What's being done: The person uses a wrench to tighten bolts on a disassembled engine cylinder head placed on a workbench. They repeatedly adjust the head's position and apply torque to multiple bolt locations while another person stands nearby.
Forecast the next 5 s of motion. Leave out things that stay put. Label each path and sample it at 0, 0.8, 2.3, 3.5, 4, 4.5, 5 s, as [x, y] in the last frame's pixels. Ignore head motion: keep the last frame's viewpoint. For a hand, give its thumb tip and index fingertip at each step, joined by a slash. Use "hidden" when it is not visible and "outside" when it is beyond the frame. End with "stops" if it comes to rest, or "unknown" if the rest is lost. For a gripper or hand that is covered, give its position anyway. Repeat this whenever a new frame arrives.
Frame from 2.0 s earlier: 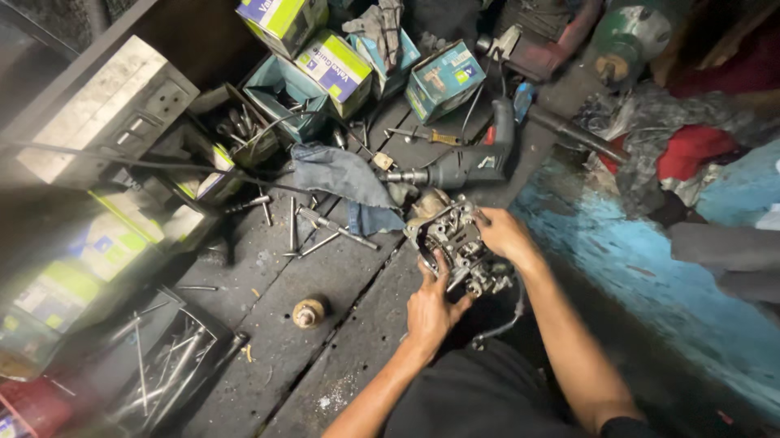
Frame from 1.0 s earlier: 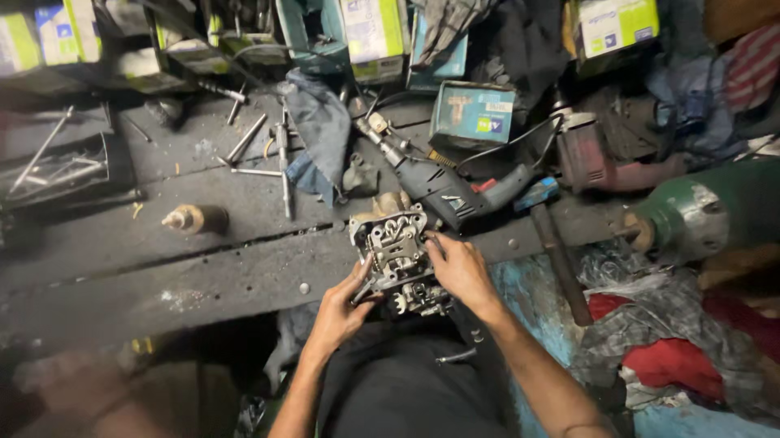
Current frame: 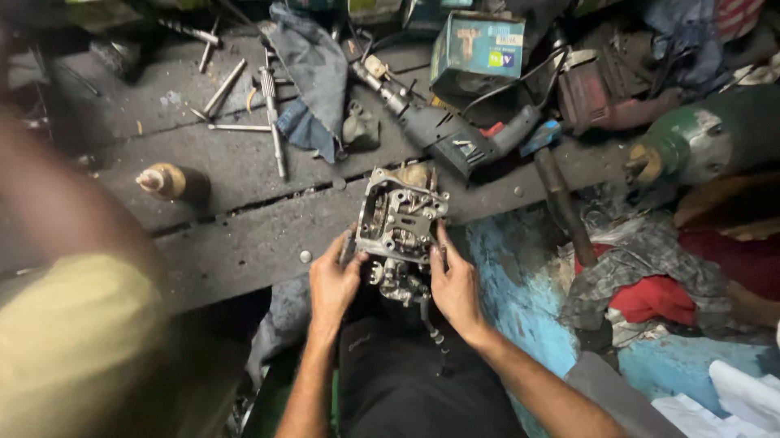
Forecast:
metal engine cylinder head: [401, 229] [412, 241] stops
steel tap wrench: [349, 248] [323, 363] [433, 209] [436, 248] [454, 274] [463, 271] [448, 182]
small steel threading tap: [441, 253] hidden [475, 237] [471, 274] [474, 277] hidden hidden
left hand: [362, 254]/[352, 225] [341, 333]/[325, 331] [447, 245]/[421, 215] [435, 272]/[425, 232] [438, 298]/[446, 287] [459, 286]/[459, 270] [445, 181]/[437, 173]
right hand: [434, 249]/[442, 223] [385, 345]/[383, 335] [490, 245]/[484, 227] [491, 281]/[484, 269] [509, 268]/[463, 242] [526, 226]/[494, 226] [508, 152]/[485, 140]

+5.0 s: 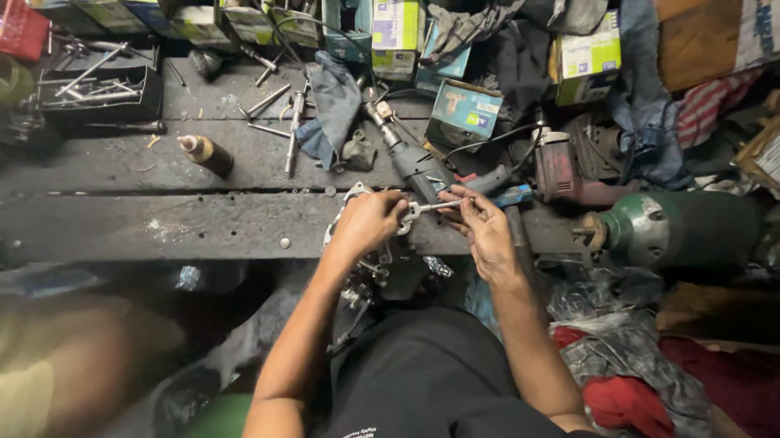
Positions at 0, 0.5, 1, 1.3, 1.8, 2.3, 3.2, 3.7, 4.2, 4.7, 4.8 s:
steel tap wrench: [411, 212] [402, 193] [393, 206] [397, 208] [397, 212] [404, 221] [411, 207] [419, 214] [409, 222] [422, 216] [421, 223]
small steel threading tap: hidden hidden [403, 185] [404, 188] [409, 194] [414, 203] hidden hidden hidden hidden hidden
left hand: [404, 206]/[404, 202] [395, 193]/[396, 184] [395, 208]/[394, 201] [399, 207]/[398, 204] [401, 218]/[402, 208] [403, 227]/[404, 216] [406, 205]/[409, 197] [405, 219]/[417, 198] [418, 209]/[393, 170] [409, 222]/[429, 212] [406, 224]/[429, 212]
right hand: [465, 200]/[452, 189] [427, 235]/[438, 230] [442, 224]/[438, 225] [431, 241]/[437, 234] [424, 249]/[425, 241] [422, 254]/[424, 244] [481, 223]/[475, 219] [461, 224]/[464, 212] [403, 257]/[413, 265] [452, 211]/[465, 216] [436, 230]/[452, 241]

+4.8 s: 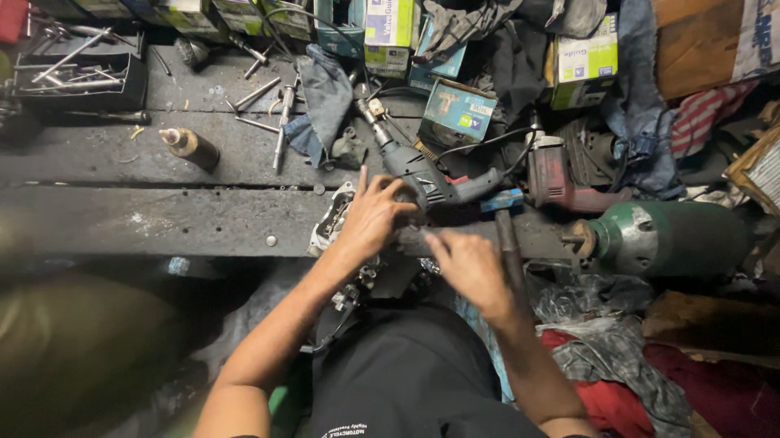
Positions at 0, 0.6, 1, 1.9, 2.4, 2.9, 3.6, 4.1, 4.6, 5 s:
steel tap wrench: [411, 224] [414, 206] [408, 221] [386, 222] [389, 213] [393, 214] [404, 225] [391, 226] [383, 230] [375, 224]
left hand: [395, 225]/[419, 213] [406, 216]/[425, 197] [369, 220]/[388, 194] [358, 257]/[354, 243] [406, 166]/[403, 136] [388, 256]/[385, 232] [357, 219]/[374, 189] [393, 189]/[389, 154] [360, 262]/[335, 195] [359, 263]/[335, 196]
right hand: [425, 233]/[442, 244] [441, 212]/[448, 207] [451, 237]/[459, 231] [427, 196]/[428, 183] [371, 243]/[390, 252] [411, 175]/[408, 166] [446, 243]/[451, 230] [382, 255]/[399, 252] [401, 241]/[380, 210] [379, 234]/[361, 188]

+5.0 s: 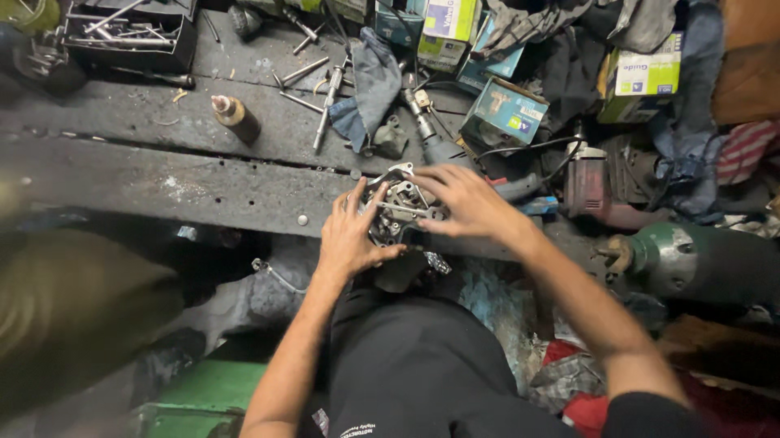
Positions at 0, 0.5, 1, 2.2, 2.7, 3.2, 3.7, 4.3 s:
metal engine cylinder head: [395, 209] [394, 210] [392, 206] [400, 192] [397, 216] [392, 208] [379, 166] [384, 210]
steel tap wrench: [431, 215] [439, 218] [438, 218] [456, 224] stops
left hand: [399, 254]/[385, 183] [399, 257]/[382, 184] [399, 247]/[372, 179] [395, 233]/[383, 160] [389, 262]/[343, 220] [381, 258]/[347, 209] [357, 186]/[319, 164] [379, 260]/[334, 211]
right hand: [425, 226]/[413, 178] [429, 190]/[457, 166] [449, 218]/[424, 196] [441, 151]/[437, 151] [493, 205]/[487, 205] [439, 222]/[446, 204] [434, 165]/[441, 156] [448, 226]/[446, 212]

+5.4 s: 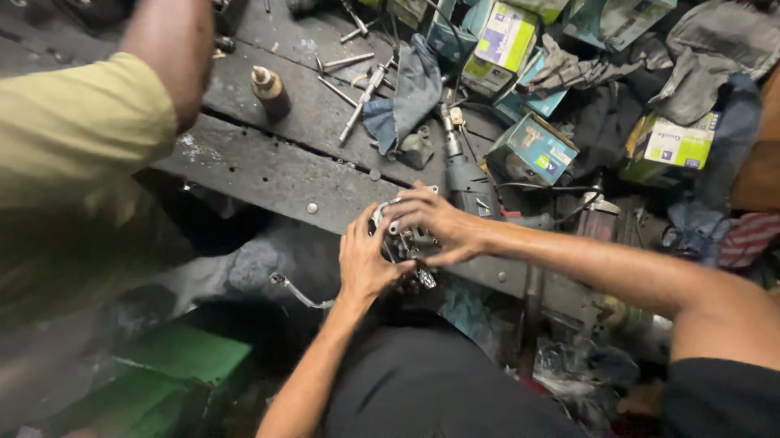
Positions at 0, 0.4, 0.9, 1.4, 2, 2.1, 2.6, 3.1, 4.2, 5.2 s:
metal engine cylinder head: [397, 236] [413, 232] stops
steel tap wrench: [420, 237] [461, 256] [458, 257] [455, 244] [456, 238] [459, 232] [463, 244] [458, 243] [465, 242] [448, 245]
right hand: [428, 261]/[402, 227] [450, 211]/[454, 194] [471, 272]/[453, 238] [448, 255]/[458, 221] [445, 241]/[439, 214] [450, 232]/[455, 206] [465, 261]/[445, 228] [451, 247]/[481, 233] [454, 240]/[476, 222] [437, 252]/[459, 244]

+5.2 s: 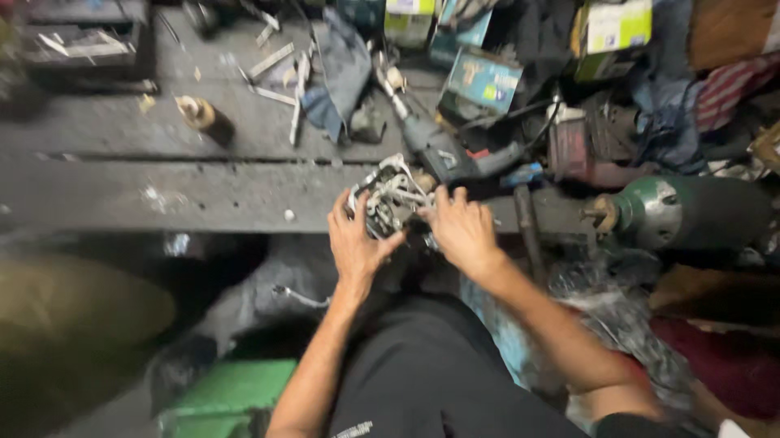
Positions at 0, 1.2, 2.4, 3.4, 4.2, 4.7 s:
metal engine cylinder head: [390, 201] [391, 201] [400, 194] [415, 305] [377, 205] [382, 202]
steel tap wrench: [433, 204] [447, 209] [448, 204] [395, 208] [410, 227] [435, 206]
left hand: [402, 234]/[366, 192] [405, 236]/[367, 192] [405, 234]/[372, 182] [398, 271]/[432, 269] [375, 246]/[343, 192] [400, 235]/[360, 190]
right hand: [423, 216]/[443, 200] [463, 215]/[429, 196] [483, 246]/[489, 240] [383, 211]/[359, 224] [550, 139]/[515, 131] [499, 194]/[487, 181]

